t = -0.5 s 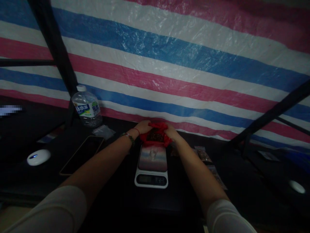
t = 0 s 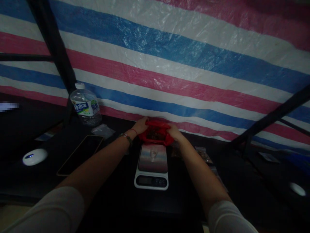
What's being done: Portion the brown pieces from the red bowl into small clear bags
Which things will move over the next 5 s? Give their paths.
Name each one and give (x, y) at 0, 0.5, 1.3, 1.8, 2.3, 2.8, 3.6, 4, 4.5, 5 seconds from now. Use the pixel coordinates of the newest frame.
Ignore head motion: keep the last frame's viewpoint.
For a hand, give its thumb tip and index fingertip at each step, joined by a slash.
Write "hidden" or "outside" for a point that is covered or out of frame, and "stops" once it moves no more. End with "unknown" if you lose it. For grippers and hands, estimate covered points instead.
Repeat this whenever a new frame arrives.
small clear zip bag: (154, 154) (154, 154) (154, 154) (154, 150) (154, 137) (152, 133) (151, 134) (149, 131) (149, 132) (150, 133)
left hand: (149, 125)/(150, 123) (152, 125)/(152, 126) (152, 130)/(155, 130) (153, 141)/(155, 140) (153, 136)/(153, 135) (153, 138)/(154, 132) (153, 138)/(155, 131) (151, 134)/(152, 130) (151, 134)/(152, 129) (152, 137)/(155, 131)

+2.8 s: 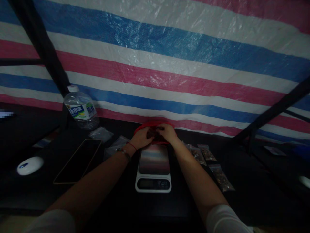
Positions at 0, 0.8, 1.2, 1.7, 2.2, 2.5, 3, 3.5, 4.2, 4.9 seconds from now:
left hand: (153, 138)/(154, 132) (154, 138)/(155, 131) (151, 134)/(151, 129) (151, 134)/(152, 129) (152, 137)/(155, 131) (153, 137)/(155, 131) (153, 137)/(154, 131) (153, 137)/(154, 131) (150, 131)/(149, 126) (151, 136)/(152, 130)
right hand: (158, 130)/(155, 128) (153, 128)/(153, 129) (157, 133)/(154, 133) (159, 139)/(156, 139) (158, 131)/(154, 130) (155, 133)/(151, 129) (153, 129)/(151, 130) (153, 130)/(151, 130) unknown

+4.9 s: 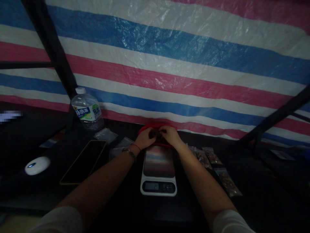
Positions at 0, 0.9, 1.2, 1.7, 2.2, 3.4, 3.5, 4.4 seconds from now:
left hand: (155, 138)/(156, 132) (156, 138)/(156, 130) (156, 135)/(155, 129) (152, 129)/(156, 128) (153, 130)/(156, 128) (152, 132)/(155, 129) (152, 132)/(156, 129) (156, 134)/(157, 126)

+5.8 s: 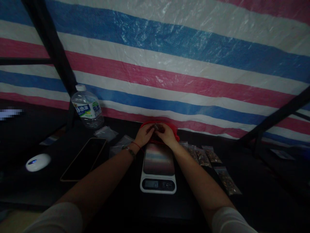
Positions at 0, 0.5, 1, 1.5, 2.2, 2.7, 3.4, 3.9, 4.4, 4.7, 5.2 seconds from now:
left hand: (153, 129)/(156, 125) (154, 129)/(157, 125) (153, 129)/(151, 122) (155, 131)/(154, 125) (158, 137)/(159, 130) (158, 136)/(159, 130) (157, 135)/(158, 128) stops
right hand: (156, 132)/(156, 125) (156, 132)/(155, 126) (157, 135)/(154, 127) (160, 136)/(155, 135) (159, 132)/(154, 130) (159, 132)/(155, 131) (160, 130)/(156, 128) (159, 130)/(155, 128) (160, 128)/(157, 126) (159, 131)/(154, 129) (159, 130)/(154, 130)

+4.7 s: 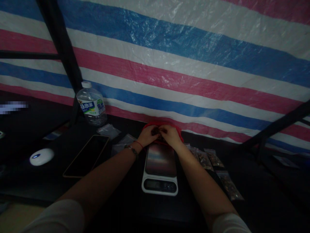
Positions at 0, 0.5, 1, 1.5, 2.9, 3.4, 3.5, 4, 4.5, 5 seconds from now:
right hand: (162, 132)/(157, 129) (162, 131)/(157, 130) (165, 139)/(163, 138) (166, 135)/(163, 135) (165, 131)/(162, 129) (161, 131)/(159, 130) (162, 131)/(160, 130) (166, 129)/(163, 128) (166, 128)/(162, 127) (162, 131)/(159, 130)

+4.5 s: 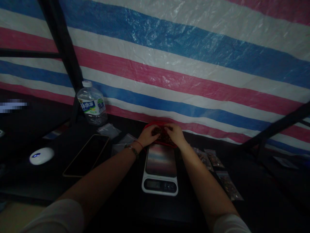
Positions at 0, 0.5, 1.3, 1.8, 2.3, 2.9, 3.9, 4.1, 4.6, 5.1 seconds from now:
right hand: (166, 128)/(163, 127) (163, 131)/(159, 130) (166, 130)/(161, 128) (163, 129)/(161, 129) (164, 128)/(162, 128) (164, 128)/(162, 129) (164, 129)/(160, 129) (164, 129)/(160, 129) (166, 134)/(162, 134) (166, 137)/(163, 138)

